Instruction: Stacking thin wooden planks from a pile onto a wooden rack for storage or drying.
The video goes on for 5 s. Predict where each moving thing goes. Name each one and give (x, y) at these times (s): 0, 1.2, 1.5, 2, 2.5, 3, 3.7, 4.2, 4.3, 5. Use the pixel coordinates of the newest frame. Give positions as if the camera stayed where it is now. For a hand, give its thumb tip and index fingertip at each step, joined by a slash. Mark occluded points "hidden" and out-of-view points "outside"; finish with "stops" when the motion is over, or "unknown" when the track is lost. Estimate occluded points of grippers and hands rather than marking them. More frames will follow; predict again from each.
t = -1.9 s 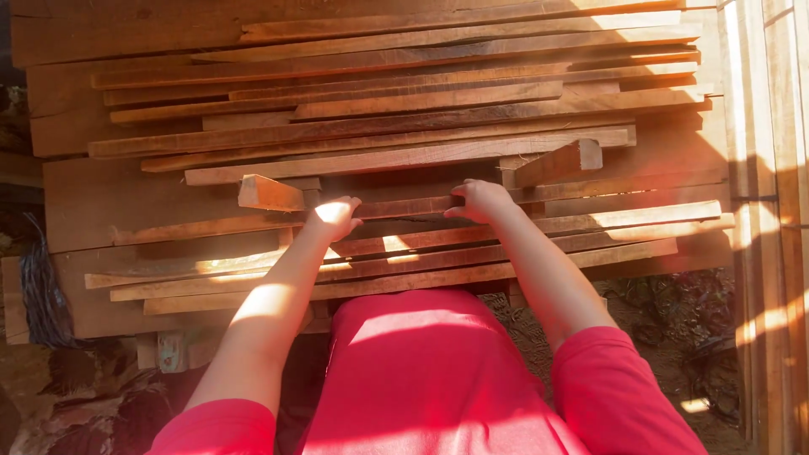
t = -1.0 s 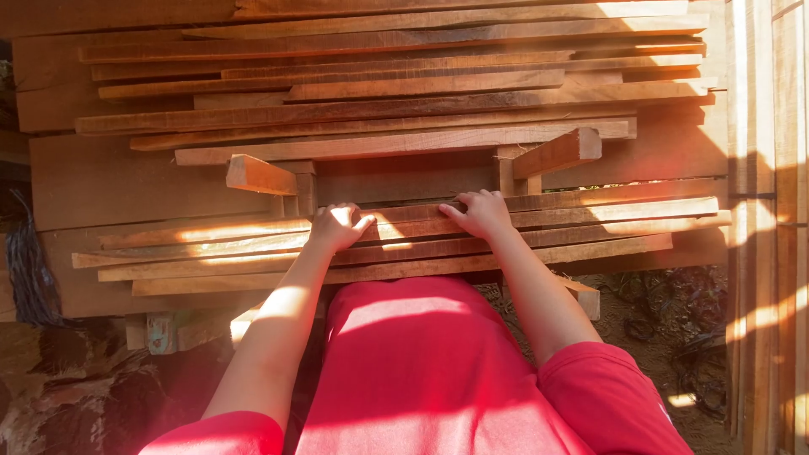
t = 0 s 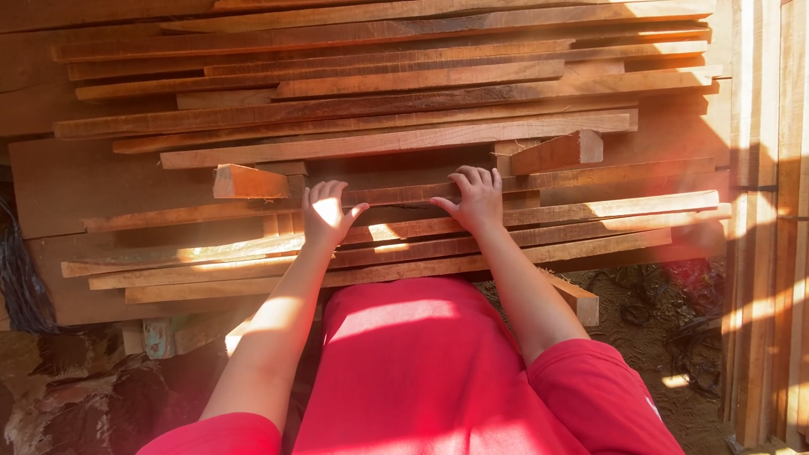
long wooden plank with a flared end: (399, 230) (398, 240) (397, 233) (393, 213) stops
left hand: (366, 207)/(346, 185) (377, 297)/(362, 261) (376, 296)/(361, 260) (369, 308)/(359, 260) (373, 301)/(361, 258) (366, 292)/(358, 253) (378, 284)/(358, 241) (372, 269)/(364, 247) (369, 269)/(363, 248) (365, 286)/(367, 246)
right hand: (433, 200)/(450, 176) (425, 255)/(431, 246) (419, 251)/(427, 230) (406, 278)/(415, 252) (412, 260)/(420, 244) (404, 267)/(412, 249) (407, 257)/(416, 241) (405, 267)/(411, 248) (404, 264)/(406, 241) (420, 280)/(409, 258)

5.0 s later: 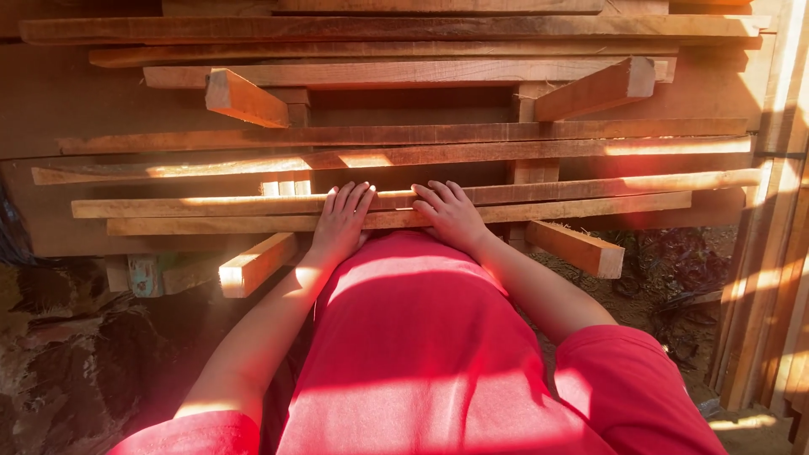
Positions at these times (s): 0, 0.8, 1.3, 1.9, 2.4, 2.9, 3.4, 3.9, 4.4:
long thin brown wooden plank: (417, 198) (421, 203) (421, 203) (411, 214) stops
shorter light-brown wooden plank: (402, 219) (392, 167) (403, 154) (399, 148) (397, 166) (403, 189) (401, 204) stops
left hand: (367, 232)/(372, 188) (366, 183)/(373, 159) (372, 168)/(369, 159) (375, 211)/(374, 202) (363, 187)/(361, 164) (366, 200)/(363, 185) (370, 235)/(363, 196) (378, 234)/(366, 197) (379, 188)/(363, 153)
right hand: (426, 227)/(416, 202) (419, 182)/(424, 168) (410, 175)/(424, 162) (430, 209)/(434, 199) (433, 181)/(437, 157) (430, 196)/(433, 178) (435, 232)/(430, 191) (423, 228)/(428, 191) (430, 186)/(453, 150)

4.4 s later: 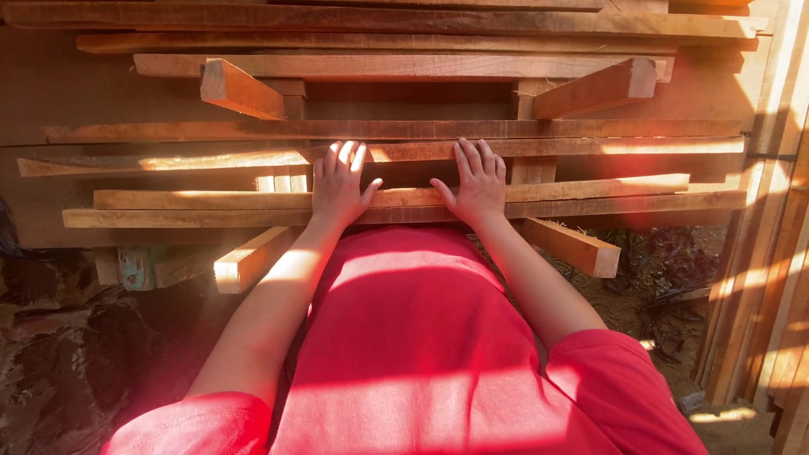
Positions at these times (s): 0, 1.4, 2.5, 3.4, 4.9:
long reddish-brown wooden plank: (398, 129) (398, 129) (405, 131) (397, 162) (412, 172)
long wooden plank with a flared end: (388, 152) (387, 178) hidden (399, 132) (399, 132)
left hand: (379, 181)/(363, 145) (370, 191)/(360, 168) (375, 150)/(360, 157) (380, 209)/(379, 204) (370, 178)/(366, 162)
right hand: (431, 181)/(456, 145) (430, 184)/(442, 165) (428, 149)/(432, 119) (427, 178)/(428, 151) (416, 179)/(423, 157)

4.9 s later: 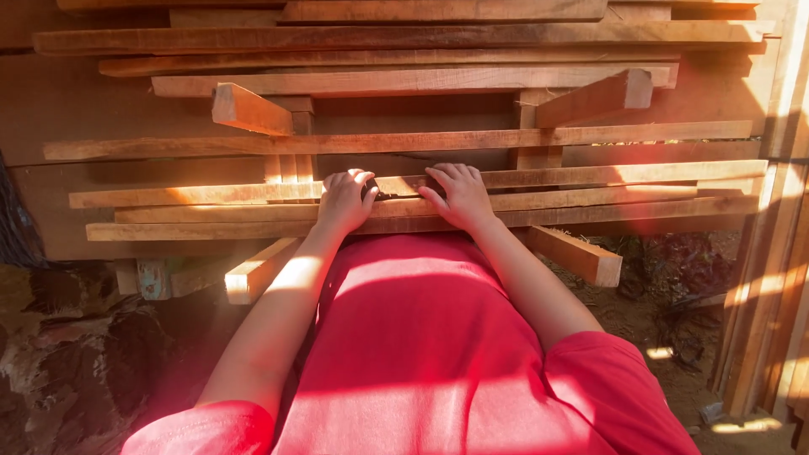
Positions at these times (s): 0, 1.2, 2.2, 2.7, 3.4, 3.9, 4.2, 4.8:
long reddish-brown wooden plank: (417, 185) (414, 209) (409, 235) stops
long wooden plank with a flared end: (402, 142) (402, 142) (402, 142) (402, 142) (402, 142) (402, 142) (407, 148) (396, 196)
left hand: (376, 191)/(372, 175) (381, 221)/(376, 203) (386, 254)/(379, 235) (382, 251)/(386, 224) (390, 245)/(381, 203) (394, 227)/(380, 204) (391, 207)/(379, 183) (384, 208)/(369, 185)
right hand: (421, 191)/(428, 170) (425, 223)/(431, 195) (443, 250)/(447, 226) (442, 248)/(441, 221) (429, 237)/(438, 208) (425, 200)/(434, 177) (430, 152)/(436, 138) (423, 203)/(431, 185)

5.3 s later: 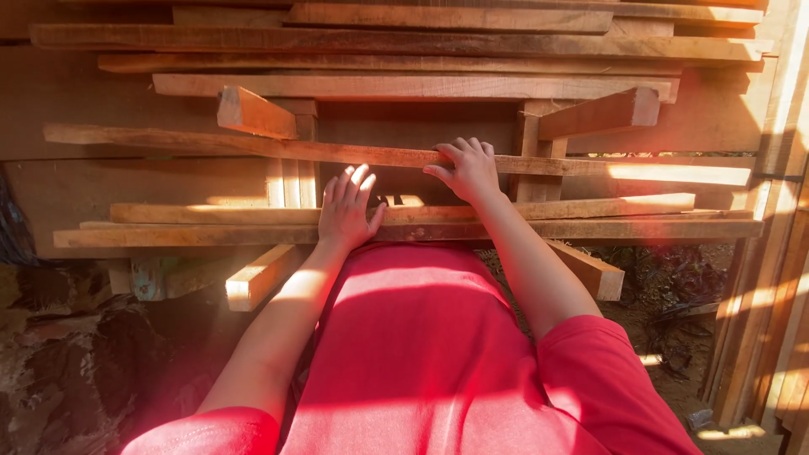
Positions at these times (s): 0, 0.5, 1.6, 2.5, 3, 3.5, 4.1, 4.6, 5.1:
long wooden plank with a flared end: (404, 158) (406, 139) stops
pale wooden plank with a tapered tip: hidden hidden outside outside outside outside (442, 139) (416, 164) (410, 183)
left hand: (384, 204)/(373, 176) (381, 202)/(375, 197) (378, 174)/(377, 170) outside outside outside (399, 155)/(365, 150) (380, 172)/(358, 160) (363, 185)/(356, 178)
right hand: (425, 170)/(435, 149) (426, 92)/(432, 75) outside outside outside outside (482, 148)/(497, 143) (431, 171)/(437, 162) (430, 180)/(434, 171)

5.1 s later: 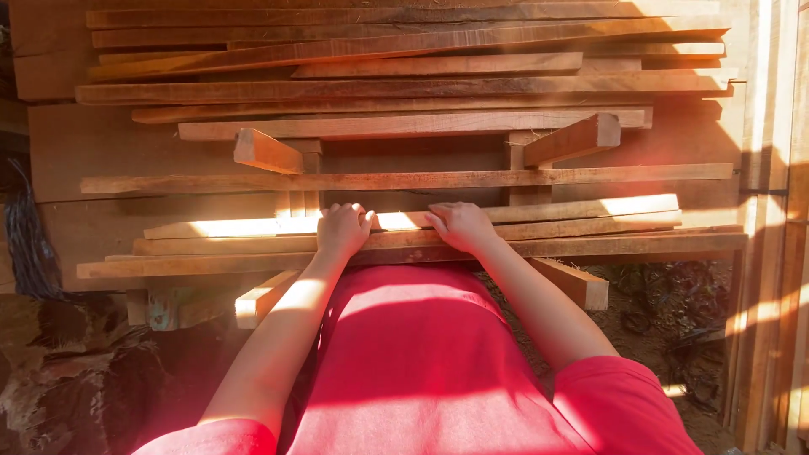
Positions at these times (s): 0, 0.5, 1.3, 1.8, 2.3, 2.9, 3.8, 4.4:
pale wooden plank with a tapered tip: (411, 220) (407, 217) (403, 218) (404, 217) (403, 220) (408, 233) (404, 238) (399, 235)
left hand: (367, 223)/(361, 217) (371, 229)/(358, 213) (379, 229)/(369, 207) (377, 227)/(367, 211) (376, 229)/(368, 213) (385, 245)/(374, 226) (389, 249)/(373, 228) (384, 210)/(377, 208)
right hand: (428, 216)/(432, 208) (437, 224)/(452, 208) (433, 221)/(447, 204) (432, 223)/(449, 209) (434, 221)/(441, 210) (428, 241)/(438, 222) (428, 244)/(437, 225) (428, 203)/(433, 191)

